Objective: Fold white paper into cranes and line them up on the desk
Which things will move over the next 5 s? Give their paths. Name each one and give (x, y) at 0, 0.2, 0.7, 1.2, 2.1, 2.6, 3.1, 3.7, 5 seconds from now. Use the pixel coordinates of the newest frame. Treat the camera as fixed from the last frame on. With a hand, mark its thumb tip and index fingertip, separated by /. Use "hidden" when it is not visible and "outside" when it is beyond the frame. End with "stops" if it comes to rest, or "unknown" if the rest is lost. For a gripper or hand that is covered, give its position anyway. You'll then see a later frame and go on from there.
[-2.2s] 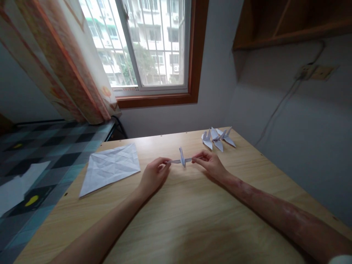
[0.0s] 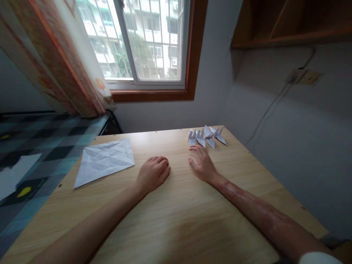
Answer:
creased white paper sheet: (106, 160) (106, 160) (105, 159) (151, 160) (170, 165) (171, 163) (173, 169) (174, 171) (174, 167)
left hand: (170, 167)/(169, 169) (168, 169)/(168, 168) (131, 172)/(123, 157) (163, 180)/(164, 165) (163, 188)/(168, 174) (163, 184)/(166, 175) (161, 173)/(158, 155) (166, 185)/(169, 171) (167, 180)/(177, 173)
right hand: (191, 158)/(189, 151) (190, 165)/(186, 159) (189, 168)/(183, 163) (186, 178)/(179, 159) (187, 190)/(177, 169) (190, 167)/(187, 170) (189, 165)/(189, 149) (184, 183)/(180, 166) (189, 166)/(183, 160)

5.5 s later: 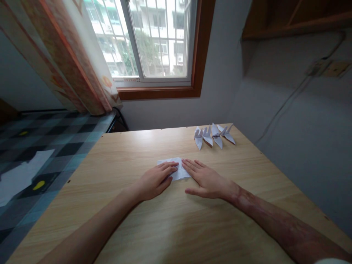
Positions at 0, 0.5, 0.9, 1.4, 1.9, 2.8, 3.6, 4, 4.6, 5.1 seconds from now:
left hand: (170, 178)/(180, 172) (170, 179)/(178, 173) (178, 182)/(178, 172) (190, 192)/(185, 180) (180, 176)/(181, 177) (168, 171)/(169, 166) (180, 179)/(183, 163) (182, 182)/(182, 163) (182, 183)/(180, 163) (177, 176)/(179, 169)
right hand: (186, 193)/(180, 164) (176, 184)/(175, 158) (194, 208)/(187, 175) (199, 188)/(190, 180) (195, 178)/(190, 162) (196, 162)/(194, 156) (190, 178)/(179, 165) (184, 177)/(178, 159) (184, 174)/(179, 157) (199, 183)/(193, 165)

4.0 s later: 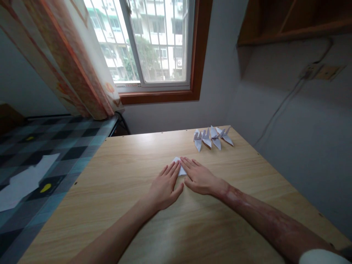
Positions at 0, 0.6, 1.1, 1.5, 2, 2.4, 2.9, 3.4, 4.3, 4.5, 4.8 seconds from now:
creased white paper sheet: (180, 166) (180, 166) (181, 167) (184, 167) (185, 162) (178, 169) (179, 172) (179, 170) (181, 172) (181, 172) (178, 174)
left hand: (182, 183)/(183, 164) (183, 184)/(180, 164) (178, 177)/(180, 170) (175, 172)/(177, 169) (176, 164)/(180, 157) (168, 166)/(174, 163) (170, 175)/(175, 169) (171, 174)/(174, 170) (171, 177)/(177, 177) (168, 179)/(178, 177) (167, 175)/(176, 169)
right hand: (185, 178)/(179, 161) (184, 175)/(180, 159) (199, 184)/(193, 166) (198, 182)/(194, 164) (181, 167)/(185, 160) (190, 168)/(178, 158) (189, 173)/(179, 162) (188, 173)/(187, 169) (187, 169)/(189, 163) (188, 170)/(186, 167) (185, 177)/(176, 167)

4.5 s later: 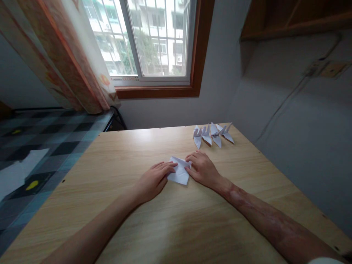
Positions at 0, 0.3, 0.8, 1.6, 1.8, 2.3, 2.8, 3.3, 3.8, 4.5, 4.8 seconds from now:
left hand: (165, 177)/(175, 175) (163, 173)/(173, 167) (168, 174)/(177, 167) (170, 173)/(164, 170) (169, 172)/(163, 171) (171, 176)/(177, 176) (171, 179)/(178, 180) (176, 186)/(178, 180) (171, 174)/(171, 177) (171, 178)/(178, 176) (171, 207)/(181, 173)
right hand: (186, 168)/(184, 165) (183, 175)/(174, 165) (176, 180)/(172, 159) (181, 181)/(175, 163) (181, 179)/(175, 163) (182, 178)/(174, 163) (180, 186)/(171, 165) (177, 176)/(171, 160) (179, 177)/(178, 176) (180, 175)/(178, 177) (186, 179)/(182, 182)

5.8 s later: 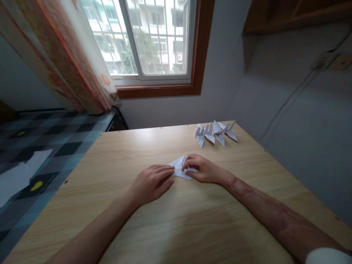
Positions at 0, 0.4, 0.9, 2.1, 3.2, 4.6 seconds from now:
left hand: (172, 181)/(177, 175) (171, 178)/(179, 177) (177, 181)/(179, 183) (173, 175)/(175, 171) (169, 172)/(174, 168) (177, 179)/(173, 172)
right hand: (186, 174)/(184, 173) (186, 171)/(181, 168) (188, 169)/(181, 160) (186, 166)/(187, 160) (183, 180)/(174, 169) (183, 177)/(180, 179)

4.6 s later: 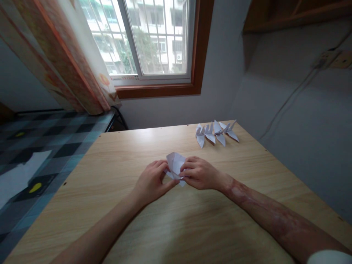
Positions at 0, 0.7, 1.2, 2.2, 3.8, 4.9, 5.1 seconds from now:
creased white paper sheet: (176, 169) (178, 170) (177, 168) (176, 170) (181, 175) (185, 181) (183, 182)
left hand: (177, 180)/(173, 172) (173, 173)/(172, 175) (170, 170)/(174, 173) (170, 171)/(175, 173) unknown
right hand: (184, 178)/(180, 179) (181, 188)/(181, 180) (178, 180)/(183, 182) (179, 181)/(173, 176) (186, 168)/(183, 163) (182, 168)/(183, 168) (181, 173)/(179, 170)

